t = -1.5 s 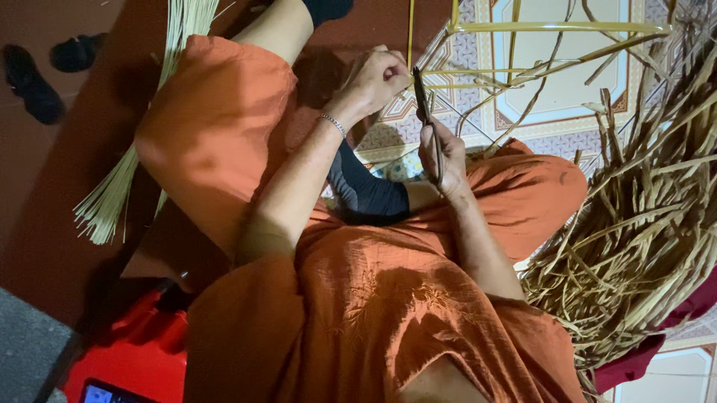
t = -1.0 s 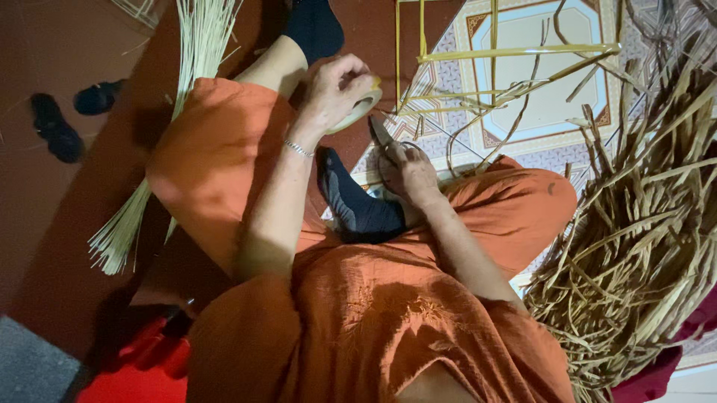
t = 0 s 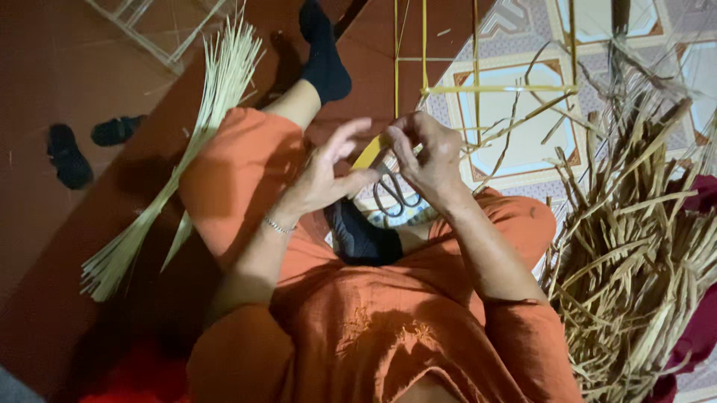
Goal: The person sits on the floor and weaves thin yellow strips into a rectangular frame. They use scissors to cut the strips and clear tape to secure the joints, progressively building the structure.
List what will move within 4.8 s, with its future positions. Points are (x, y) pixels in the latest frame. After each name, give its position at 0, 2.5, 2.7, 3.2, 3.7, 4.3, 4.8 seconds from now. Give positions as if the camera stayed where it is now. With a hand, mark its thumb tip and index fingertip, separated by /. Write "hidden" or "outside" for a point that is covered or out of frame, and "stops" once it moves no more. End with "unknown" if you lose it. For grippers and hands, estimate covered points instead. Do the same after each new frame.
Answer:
roll of yellow tape: (373, 154) outside outside outside outside outside (398, 37)
yellow-taped rectangular wire frame: (484, 62) (476, 57) (475, 63) (476, 67) (479, 57) (484, 48) (462, 70)
left hand: (374, 179)/(370, 135) outside outside outside outside outside (394, 4)/(385, 25)

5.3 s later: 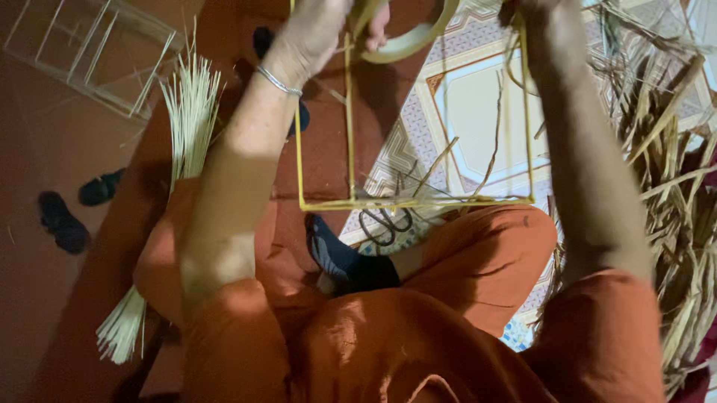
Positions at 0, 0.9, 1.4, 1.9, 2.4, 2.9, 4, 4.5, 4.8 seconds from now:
roll of yellow tape: (406, 20) (343, 58) (277, 68) (262, 66) (247, 65) (249, 75) (259, 85) (286, 87) (302, 89)
yellow-taped rectangular wire frame: (414, 101) (404, 110) (414, 102) (415, 107) (411, 104) (408, 101) (414, 101) (412, 98) (431, 90)
left hand: outside/(380, 20) (355, 21)/(341, 50) (314, 47)/(291, 42) unknown
right hand: outside/(516, 10) (497, 54)/(496, 56) (513, 55)/(512, 57) (511, 55)/(520, 50) (502, 65)/(502, 64) (500, 60)/(506, 67) (449, 59)/(453, 64) (483, 62)/(489, 61) (499, 44)/(510, 42)

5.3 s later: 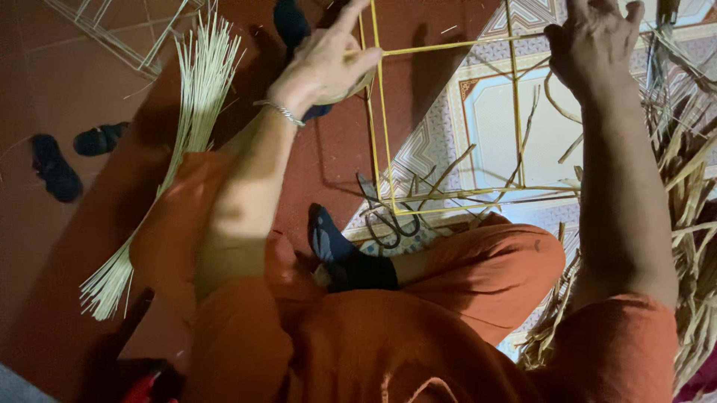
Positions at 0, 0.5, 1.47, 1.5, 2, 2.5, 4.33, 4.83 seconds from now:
dark metal scissors: (384, 213) (384, 213) (384, 213) (384, 213) (384, 213) (384, 213) (374, 205) (367, 198)
roll of yellow tape: (356, 78) (356, 86) (437, 19) (446, 19) outside (312, 5) hidden hidden
yellow-taped rectangular wire frame: (482, 90) (482, 81) (424, 124) (430, 122) (434, 106) (444, 107) hidden hidden
left hand: (373, 58)/(362, 8) (353, 60)/(354, 79) outside/(410, 14) outside/(419, 18) outside outside unknown
right hand: (564, 36)/(564, 14) (393, 51)/(397, 47) outside outside (523, 8)/(522, 29) (533, 7)/(533, 24) (391, 225)/(393, 210) (378, 209)/(384, 195)

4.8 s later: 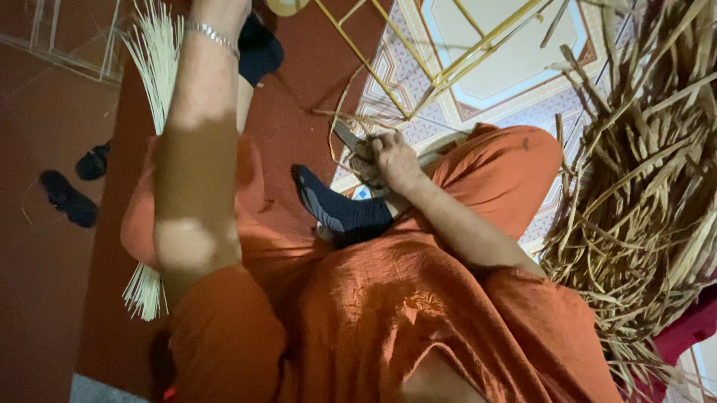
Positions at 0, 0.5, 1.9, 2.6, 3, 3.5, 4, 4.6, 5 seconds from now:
dark metal scissors: (361, 151) (369, 136) outside (392, 124) (375, 158) (373, 165) stops
roll of yellow tape: hidden outside outside (296, 54) (340, 144) (358, 199) (342, 150) (367, 140) (333, 136)
yellow-taped rectangular wire frame: hidden outside outside (426, 44) stops
right hand: (373, 158)/(375, 143) (381, 156)/(383, 131) outside (394, 127)/(399, 95) (393, 133)/(387, 120) (401, 163)/(382, 155) (381, 142)/(384, 149) (361, 153)/(361, 173) (460, 83)/(459, 94)

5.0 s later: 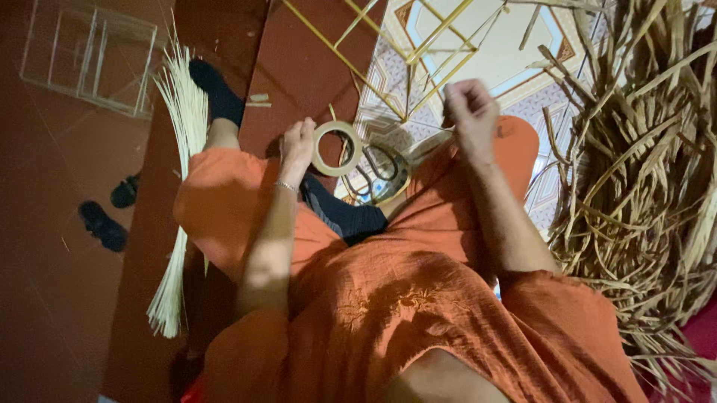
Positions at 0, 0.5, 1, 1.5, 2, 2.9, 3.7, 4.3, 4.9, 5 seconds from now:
yellow-taped rectangular wire frame: (398, 39) outside (378, 29) (379, 32) (383, 16) (374, 9) (368, 54) (304, 43) (258, 56) (256, 58)
left hand: (312, 114)/(313, 113) (429, 49)/(422, 34) (360, 83)/(357, 68) (367, 89)/(360, 98) (368, 84)/(364, 84) (377, 82)/(364, 88) (341, 63)/(319, 78) (202, 22)/(212, 46) (238, 71)/(209, 59) (308, 84)/(290, 73)
right hand: (449, 89)/(449, 100) outside (468, 45)/(489, 29) (413, 72)/(406, 55) (427, 53)/(418, 49) (429, 61)/(417, 44) (441, 68)/(436, 64) (396, 69)/(392, 60) (361, 78)/(358, 53) (345, 84)/(344, 55)

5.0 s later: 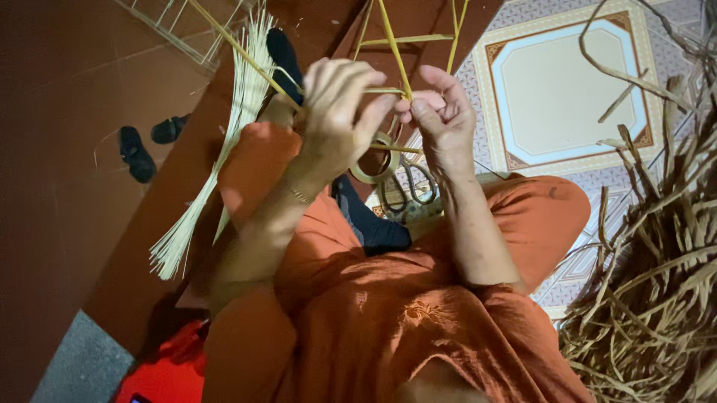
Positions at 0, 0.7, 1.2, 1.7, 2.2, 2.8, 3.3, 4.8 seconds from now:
yellow-taped rectangular wire frame: (353, 56) (349, 59) (351, 63) (357, 65) (356, 67) (373, 63) (369, 62) (454, 73)
left hand: (386, 93)/(375, 78) (383, 95)/(384, 88) (387, 99)/(386, 90) (375, 124)/(390, 98) (363, 98)/(363, 96) (371, 108)/(371, 60) (404, 91)/(393, 52) outside/(258, 5)
right hand: (416, 101)/(425, 73) (416, 99)/(414, 83) (425, 103)/(418, 93) (437, 101)/(434, 91) (439, 105)/(436, 98) (456, 97)/(464, 84) (442, 102)/(452, 90) (493, 105)/(497, 89)

